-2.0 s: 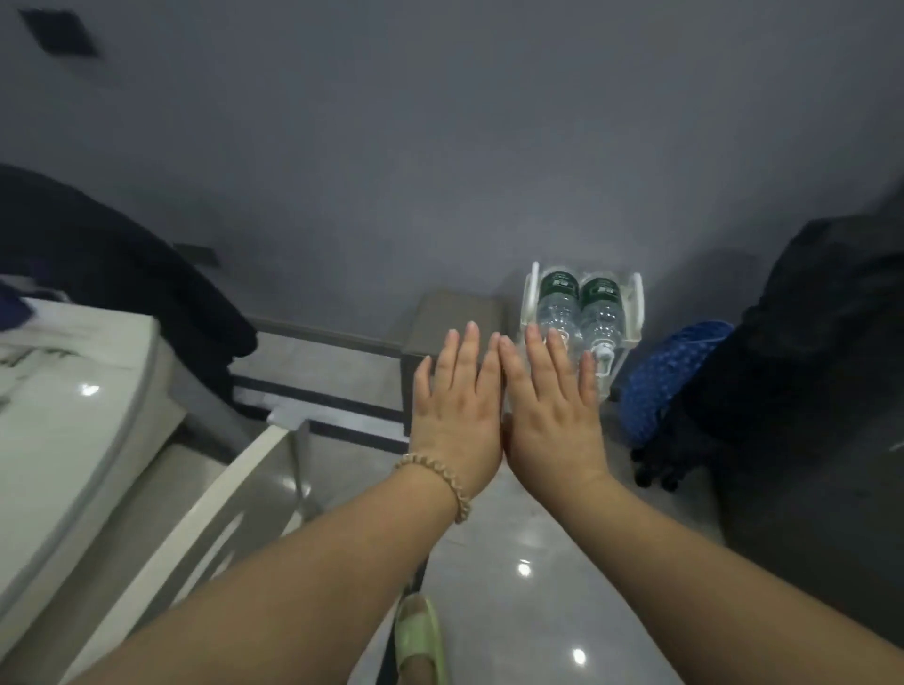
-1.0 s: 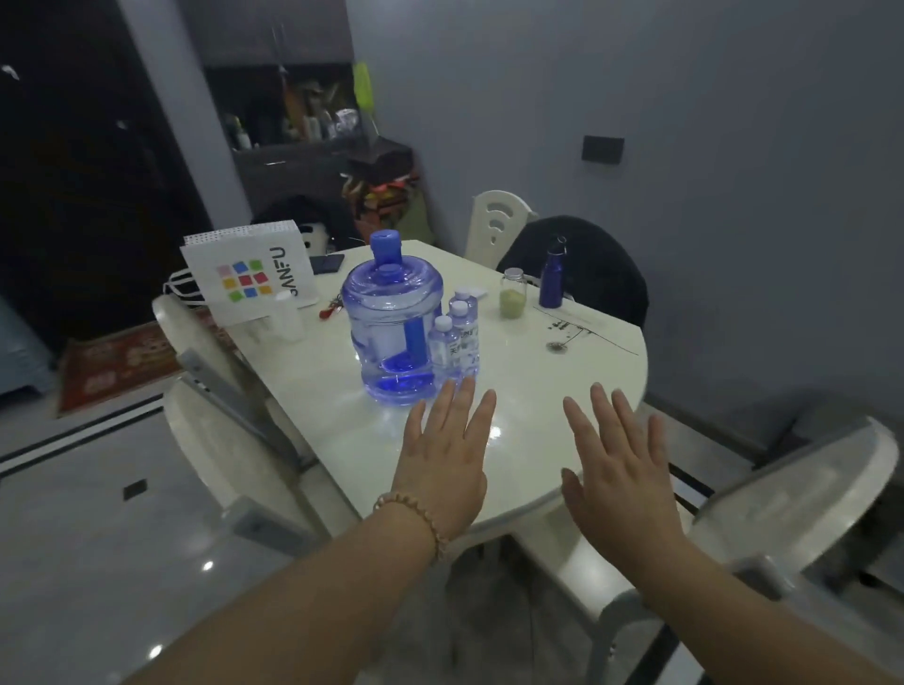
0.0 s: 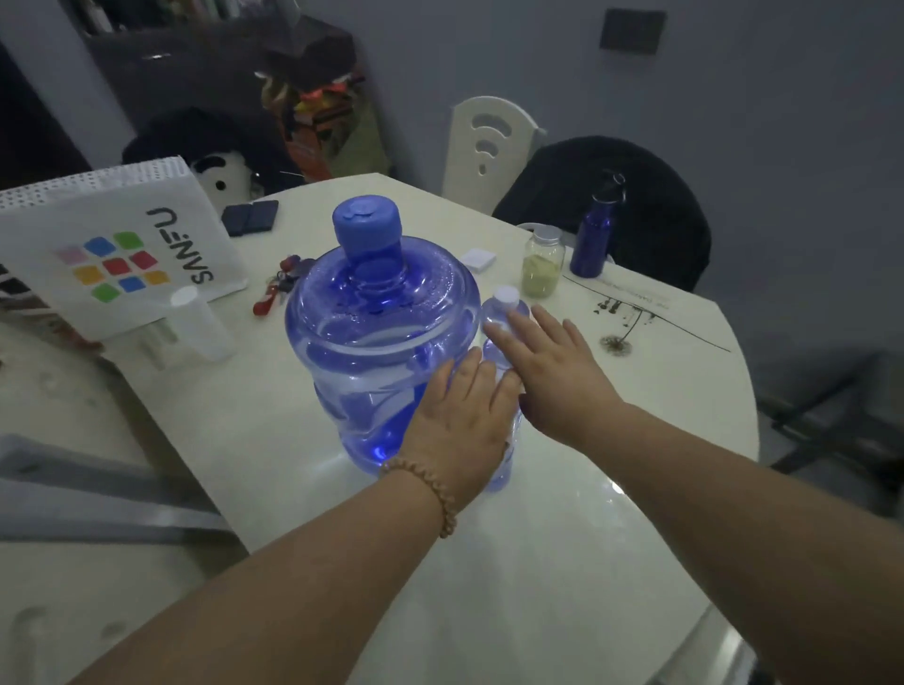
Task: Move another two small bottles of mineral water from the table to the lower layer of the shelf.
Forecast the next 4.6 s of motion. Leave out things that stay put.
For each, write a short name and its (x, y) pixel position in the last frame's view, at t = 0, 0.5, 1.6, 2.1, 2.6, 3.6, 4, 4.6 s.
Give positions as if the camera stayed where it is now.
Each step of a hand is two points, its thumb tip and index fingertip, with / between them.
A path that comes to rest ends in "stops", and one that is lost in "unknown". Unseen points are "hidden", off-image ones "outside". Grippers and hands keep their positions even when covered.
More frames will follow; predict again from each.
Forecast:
small clear water bottle: (499, 452) (462, 442) (470, 507) (549, 554) hidden outside outside outside
small clear water bottle: (501, 364) (511, 451) (532, 544) (614, 619) hidden outside outside outside
left hand: (504, 435)/(502, 376) (430, 513)/(467, 481) (474, 622)/(495, 543) outside/(575, 602) unknown
right hand: (517, 380)/(490, 318) (541, 526)/(518, 472) (493, 638)/(513, 567) outside/(599, 652) unknown

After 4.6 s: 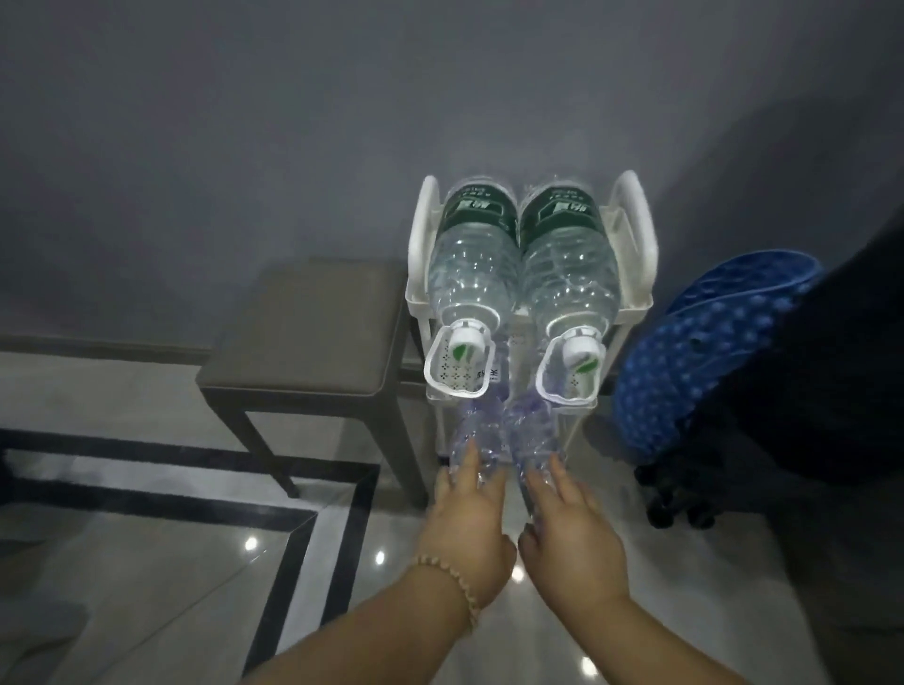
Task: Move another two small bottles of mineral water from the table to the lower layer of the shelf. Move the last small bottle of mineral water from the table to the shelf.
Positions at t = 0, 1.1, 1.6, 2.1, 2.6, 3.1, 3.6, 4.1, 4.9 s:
small clear water bottle: (479, 435) (485, 352) (489, 355) (490, 357) (495, 357) (487, 359) (487, 359) hidden hidden
small clear water bottle: (533, 438) (510, 361) (512, 364) (515, 371) (520, 376) (520, 376) (520, 376) hidden hidden
left hand: (504, 523)/(504, 449) (479, 375)/(477, 355) (497, 391)/(493, 366) (502, 410)/(508, 357) (509, 406)/(533, 371) (510, 405)/(521, 367) (502, 423)/(510, 376) (389, 559)/(415, 439) unknown
right hand: (526, 520)/(523, 453) (493, 382)/(507, 360) (514, 392)/(509, 353) (537, 402)/(515, 361) (564, 396)/(547, 362) (536, 410)/(528, 367) (526, 423)/(524, 375) (454, 627)/(447, 480) unknown

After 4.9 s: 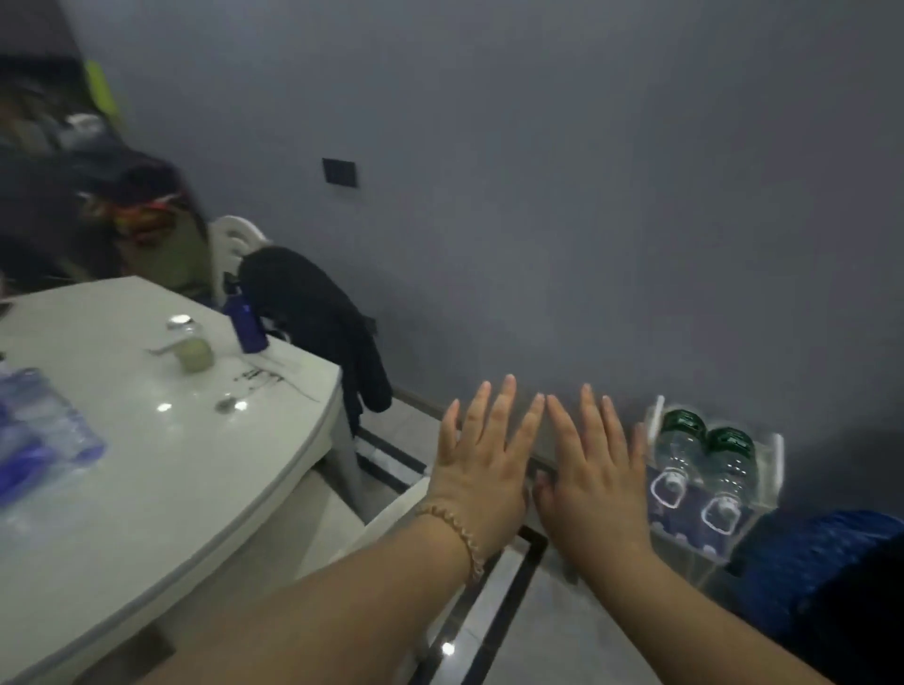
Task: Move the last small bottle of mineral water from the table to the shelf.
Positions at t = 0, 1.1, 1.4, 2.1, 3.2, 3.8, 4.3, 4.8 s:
small clear water bottle: (54, 417) (54, 417) (54, 417) (78, 498) (124, 531) outside (684, 550) (734, 445)
left hand: (523, 475)/(532, 389) outside outside outside (25, 556)/(68, 487) outside (673, 549)/(742, 501) (712, 431)/(745, 396)
right hand: (536, 480)/(552, 400) outside outside (16, 529)/(33, 485) (31, 604)/(53, 515) outside (688, 626)/(700, 539) (757, 493)/(749, 426)

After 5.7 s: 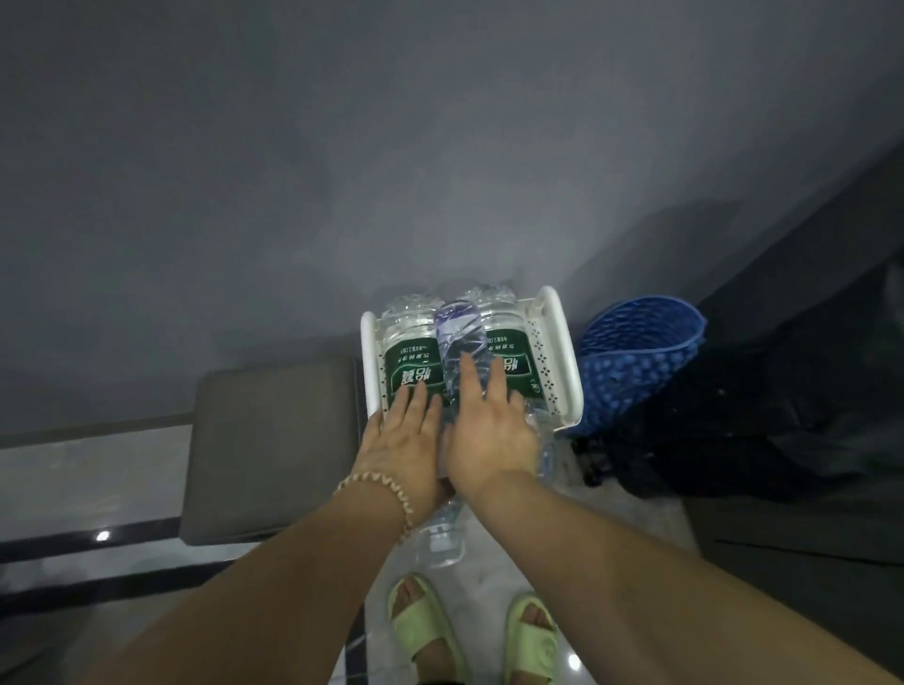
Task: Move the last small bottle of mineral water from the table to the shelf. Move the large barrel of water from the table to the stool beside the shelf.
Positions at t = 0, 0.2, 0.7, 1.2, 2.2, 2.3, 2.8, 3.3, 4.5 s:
left hand: (462, 469)/(434, 383) (458, 468)/(426, 381) (458, 470)/(426, 387) (441, 503)/(394, 410) unknown
right hand: (455, 420)/(466, 349) (454, 405)/(451, 340) (452, 397)/(456, 339) (446, 483)/(445, 393) unknown

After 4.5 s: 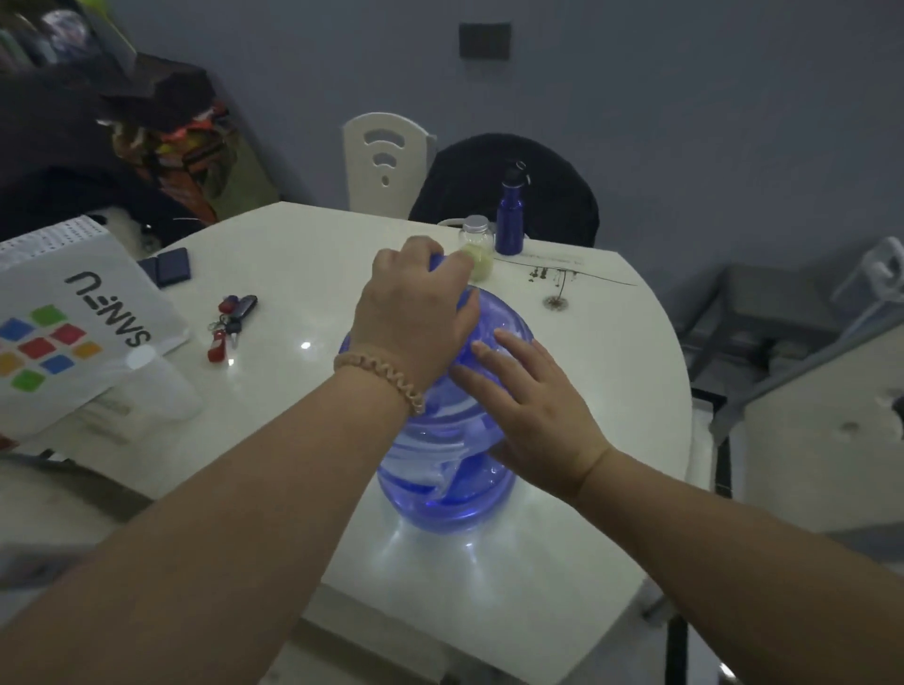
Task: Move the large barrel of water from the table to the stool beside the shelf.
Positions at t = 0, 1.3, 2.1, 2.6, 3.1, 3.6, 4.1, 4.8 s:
large blue water barrel: (442, 417) (577, 550) (574, 551) (679, 601) outside outside outside outside
left hand: (467, 291)/(457, 262) (714, 489)/(704, 411) (695, 451)/(681, 419) (892, 503)/(884, 465) unknown
right hand: (489, 439)/(459, 369) (643, 563)/(663, 511) (637, 550)/(655, 519) (799, 636)/(831, 592) outside unknown

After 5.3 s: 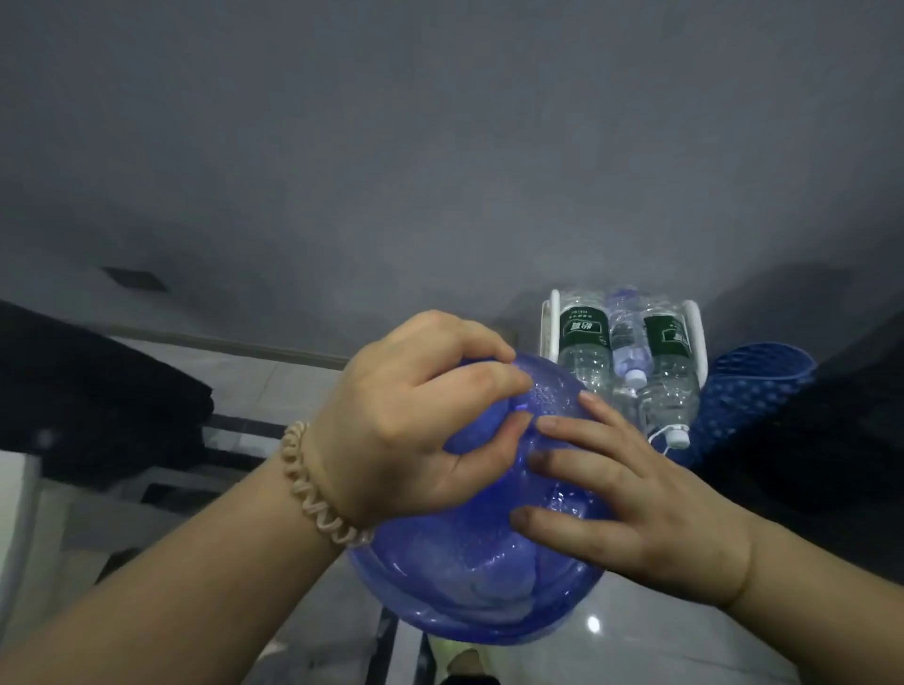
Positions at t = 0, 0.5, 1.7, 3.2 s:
large blue water barrel: (480, 511) (468, 301) (434, 255) (476, 292)
left hand: (515, 396)/(507, 374) (482, 233)/(474, 222) (447, 223)/(441, 222) (496, 260)/(495, 258)
right hand: (544, 498)/(515, 495) (499, 310)/(482, 300) (456, 272)/(445, 262) (507, 316)/(492, 300)

